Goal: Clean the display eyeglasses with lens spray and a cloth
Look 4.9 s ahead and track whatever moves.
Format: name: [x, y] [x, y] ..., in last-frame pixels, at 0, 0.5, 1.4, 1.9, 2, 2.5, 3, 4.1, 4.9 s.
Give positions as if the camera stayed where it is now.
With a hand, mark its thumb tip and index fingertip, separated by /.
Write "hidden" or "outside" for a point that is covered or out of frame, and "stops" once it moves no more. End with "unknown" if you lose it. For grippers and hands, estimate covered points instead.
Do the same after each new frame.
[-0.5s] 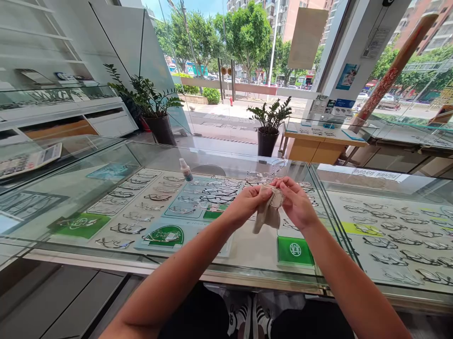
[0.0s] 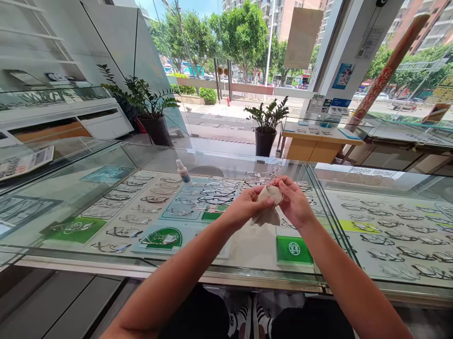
left hand: [277, 200]/[279, 193] [280, 200]/[279, 191] [273, 188]/[270, 191] [271, 186]/[271, 196] [272, 189]/[273, 195] [279, 200]/[277, 193] [273, 188]/[271, 192] [277, 195]/[271, 193] [278, 199]/[275, 195]
right hand: [280, 181]/[278, 184] [280, 181]/[278, 183] [273, 187]/[272, 187] [277, 182]/[276, 187] [279, 181]/[278, 186] [279, 180]/[276, 185] [274, 186]/[270, 189] [275, 186]/[272, 189] [279, 183]/[277, 185]

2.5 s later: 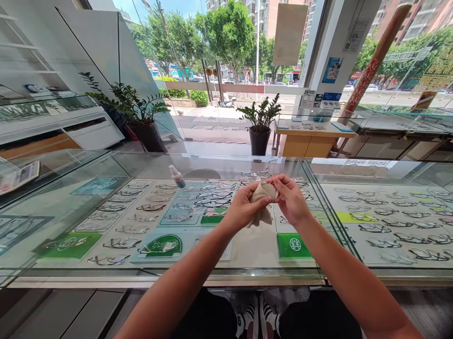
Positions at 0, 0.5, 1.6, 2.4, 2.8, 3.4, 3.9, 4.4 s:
beige cleaning cloth: [263, 200] [255, 205] [257, 200] [262, 198] [257, 204] [259, 194] [260, 202] [259, 194]
left hand: [276, 198]/[273, 191] [268, 186]/[268, 190] [273, 193]/[268, 192] [274, 197]/[271, 193] [265, 185]/[264, 193] [272, 193]/[267, 192] [268, 188]/[270, 195] [272, 194]/[267, 191]
right hand: [274, 178]/[271, 183] [269, 185]/[266, 187] [270, 184]/[268, 187] [275, 181]/[272, 183] [270, 186]/[269, 187] stops

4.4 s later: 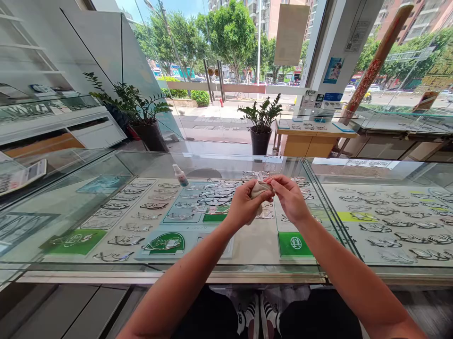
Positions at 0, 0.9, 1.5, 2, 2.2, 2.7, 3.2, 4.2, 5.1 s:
beige cleaning cloth: [260, 192] [263, 195] [263, 201] [256, 200] [258, 197] [269, 193] [274, 215] [261, 187] [258, 192]
clear thin-framed eyeglasses: [265, 184] [267, 183] [266, 187] [293, 165] [290, 168] [278, 177] [297, 167] [272, 177] [264, 184]
left hand: [273, 192]/[268, 190] [274, 195]/[272, 192] [262, 181]/[263, 195] [254, 176]/[256, 189] [252, 175]/[256, 185] [277, 194]/[283, 184] [273, 193]/[280, 203] [255, 176]/[258, 177] [260, 182]/[262, 184]
right hand: [272, 181]/[269, 183] [276, 180]/[273, 182] [273, 183]/[271, 185] [293, 169]/[290, 172] [288, 172]/[287, 174] [276, 181]/[275, 185] [295, 169]/[293, 172] [275, 183]/[274, 190] [270, 189]/[269, 194]

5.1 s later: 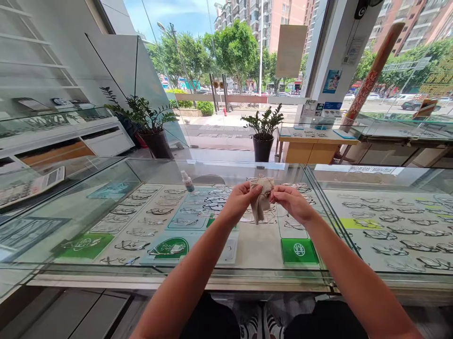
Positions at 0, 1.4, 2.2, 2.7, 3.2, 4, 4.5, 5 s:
right hand: [273, 193]/[272, 198] [263, 201]/[262, 204] [266, 198]/[266, 203] [266, 199]/[266, 204] [267, 198]/[268, 201] [267, 200]/[270, 204] [266, 200]/[265, 202] [267, 200]/[269, 203]

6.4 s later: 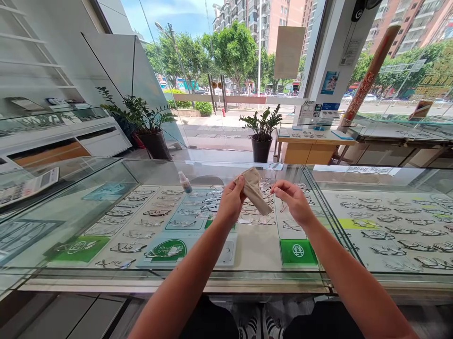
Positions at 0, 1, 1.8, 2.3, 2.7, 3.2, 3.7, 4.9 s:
beige cleaning cloth: [253, 190] [263, 201] [137, 200] [144, 235] stops
clear thin-framed eyeglasses: [268, 186] [286, 176] [280, 178] [291, 152] [291, 148] [277, 136] [279, 134] [276, 130]
left hand: [245, 176]/[249, 178] [259, 185]/[267, 185] [188, 195]/[180, 190] [287, 172]/[289, 132] [287, 167]/[285, 138] [264, 146]/[251, 119] [269, 145]/[255, 119] [264, 138]/[247, 112]
right hand: [274, 189]/[273, 193] [284, 184]/[282, 187] [289, 182]/[289, 187] [305, 158]/[307, 165] [302, 153]/[303, 162] [301, 148]/[300, 123] [295, 150]/[300, 124] [291, 139]/[298, 121]

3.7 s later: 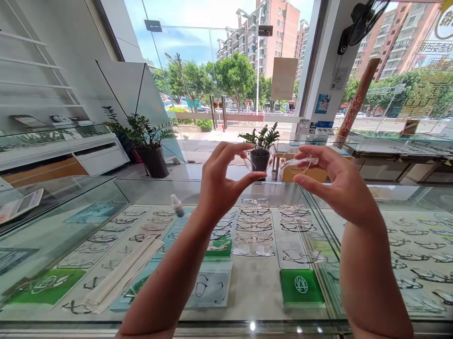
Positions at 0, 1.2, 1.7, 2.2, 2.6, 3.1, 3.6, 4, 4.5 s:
left hand: [267, 174]/[253, 147] [262, 165]/[245, 140] [260, 161]/[241, 145] [260, 162]/[242, 148] [262, 163]/[242, 149] [265, 166]/[245, 153] [267, 168]/[248, 155] [267, 167]/[248, 153] [259, 162]/[242, 146]
right hand: [295, 178]/[298, 150] [290, 167]/[297, 148] [287, 165]/[298, 146] [293, 164]/[301, 145] [294, 165]/[298, 149] [295, 165]/[297, 151] [293, 167]/[295, 154] stops

